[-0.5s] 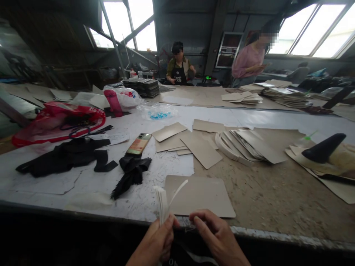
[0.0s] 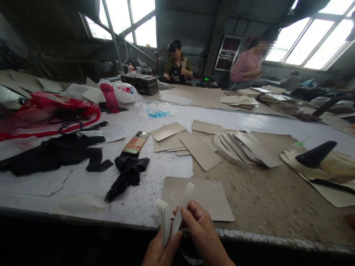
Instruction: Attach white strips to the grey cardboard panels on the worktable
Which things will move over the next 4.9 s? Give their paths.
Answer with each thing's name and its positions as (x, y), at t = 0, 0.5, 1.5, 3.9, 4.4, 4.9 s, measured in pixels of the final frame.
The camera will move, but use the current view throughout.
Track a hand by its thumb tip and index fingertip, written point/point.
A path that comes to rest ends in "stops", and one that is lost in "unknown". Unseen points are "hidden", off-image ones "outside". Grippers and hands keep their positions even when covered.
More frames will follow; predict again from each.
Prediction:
bundle of white strips: (165, 229) (142, 234) (154, 208) hidden hidden (171, 206)
white strip: (181, 210) (201, 194) (193, 183) (190, 186) (190, 185) (190, 183)
left hand: (180, 230)/(182, 214) (155, 223)/(169, 209) (164, 198)/(172, 190) unknown
right hand: (181, 204)/(179, 213) (196, 186)/(199, 197) (179, 180)/(181, 187) (216, 181)/(218, 185) (221, 170)/(223, 171) (197, 167)/(198, 155)

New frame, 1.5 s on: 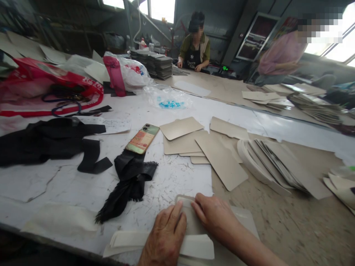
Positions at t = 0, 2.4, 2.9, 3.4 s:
bundle of white strips: (161, 243) hidden hidden (185, 242)
white strip: (214, 208) (206, 206) (208, 207) (210, 208)
right hand: (195, 202)/(197, 210) (245, 210)/(247, 215) (255, 197)/(255, 197) (219, 186)/(222, 168)

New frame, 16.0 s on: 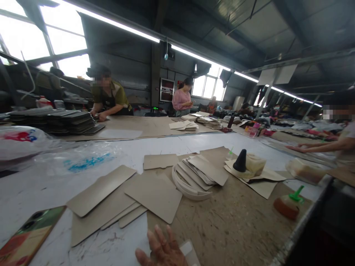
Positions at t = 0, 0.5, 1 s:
grey cardboard panel: (186, 257) (186, 257) outside
white strip: (186, 248) (186, 248) outside
white strip: (191, 259) (191, 259) outside
right hand: outside/(134, 253) outside/(134, 248) (191, 245)/(187, 236)

